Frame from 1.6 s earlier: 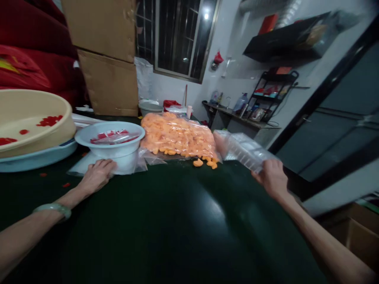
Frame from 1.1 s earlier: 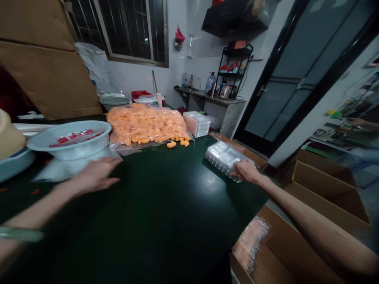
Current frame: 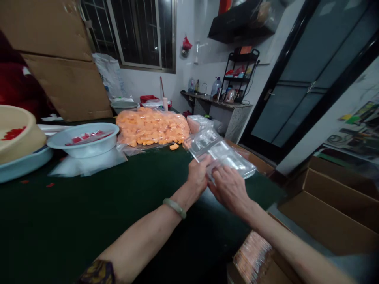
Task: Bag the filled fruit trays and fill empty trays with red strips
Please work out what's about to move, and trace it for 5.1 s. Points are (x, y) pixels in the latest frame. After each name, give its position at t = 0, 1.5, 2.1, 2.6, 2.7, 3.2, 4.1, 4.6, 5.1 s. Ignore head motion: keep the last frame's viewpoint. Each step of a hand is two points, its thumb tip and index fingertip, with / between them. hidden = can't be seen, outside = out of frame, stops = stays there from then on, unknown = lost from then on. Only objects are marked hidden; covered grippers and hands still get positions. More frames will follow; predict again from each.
large stack of clear plastic trays: (230, 159) hidden (205, 182) hidden hidden hidden hidden hidden hidden
small stack of clear plastic trays: hidden (210, 170) (117, 203) outside hidden hidden hidden hidden hidden
left hand: (209, 154)/(208, 155) (206, 166)/(204, 167) (100, 209)/(111, 191) unknown

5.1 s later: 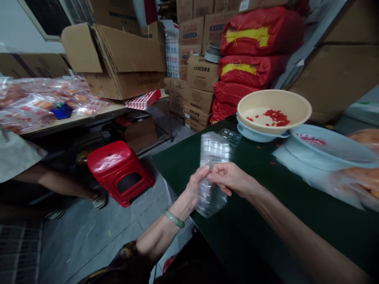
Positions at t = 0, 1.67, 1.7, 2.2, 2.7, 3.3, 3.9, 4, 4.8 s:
small stack of clear plastic trays: (213, 174) (182, 161) (181, 161) (163, 160) (164, 160) (208, 168) (243, 187) (248, 187) (247, 201)
clear plastic tray: hidden (212, 159) (212, 159) (212, 159) (196, 155) (197, 158) stops
left hand: (206, 167)/(221, 180) (166, 157)/(185, 144) (164, 156)/(183, 144) (147, 153)/(164, 140) (144, 158)/(149, 152) (202, 163)/(216, 161) (239, 182)/(243, 179) unknown
right hand: (205, 176)/(218, 181) (231, 154)/(238, 148) (229, 153)/(236, 146) (218, 151)/(219, 150) (213, 153)/(214, 148) (209, 163)/(214, 168) (238, 188)/(253, 202) (239, 187)/(253, 201) (250, 201)/(260, 210)

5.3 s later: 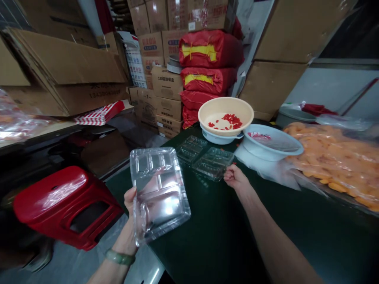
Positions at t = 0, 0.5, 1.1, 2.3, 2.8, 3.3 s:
small stack of clear plastic trays: (159, 193) (175, 195) (181, 221) (204, 237) (186, 215) (200, 205)
left hand: (134, 189)/(162, 170) (163, 191)/(179, 172) (169, 213)/(185, 233) (197, 240)/(214, 200) (165, 207)/(195, 185) (182, 193)/(201, 178)

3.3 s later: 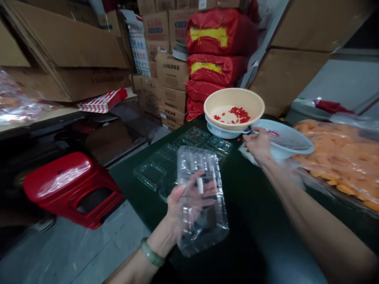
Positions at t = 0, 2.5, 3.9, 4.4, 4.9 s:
small stack of clear plastic trays: (201, 199) (215, 245) (264, 275) (261, 252) (254, 244)
right hand: (242, 132)/(241, 137) (203, 264)/(213, 273) outside (258, 261)/(266, 275) (251, 244)/(258, 261)

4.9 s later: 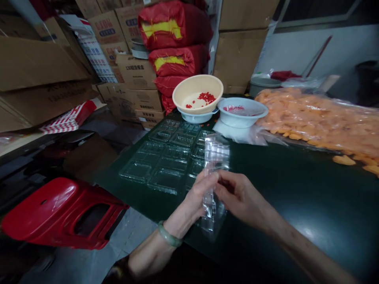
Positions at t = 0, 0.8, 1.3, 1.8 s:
clear plastic tray: hidden (198, 176) (232, 181) (262, 214)
left hand: (214, 172)/(222, 162) (186, 161)/(208, 151) (240, 168)/(233, 160) (247, 190)/(233, 175)
right hand: (210, 184)/(217, 194) (260, 157)/(267, 158) (255, 168)/(256, 168) (293, 227)/(306, 247)

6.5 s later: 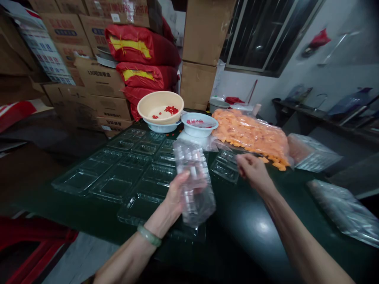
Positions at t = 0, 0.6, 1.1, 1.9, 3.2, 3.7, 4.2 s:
thin stack of clear plastic trays: (194, 183) (206, 195) (174, 173) (236, 213) (236, 188) (263, 222) (225, 192)
clear plastic tray: hidden hidden (236, 225) (225, 206) stops
left hand: (189, 174)/(198, 166) (206, 190)/(212, 190) (162, 169)/(183, 157) (240, 203)/(249, 199) (241, 179)/(238, 172) (270, 221)/(271, 221) (222, 180)/(231, 171)
right hand: (224, 163)/(226, 171) (205, 199)/(212, 208) (256, 226)/(264, 236) (232, 216)/(240, 225) (259, 170)/(260, 177) (258, 221)/(264, 230) (310, 239)/(316, 248)

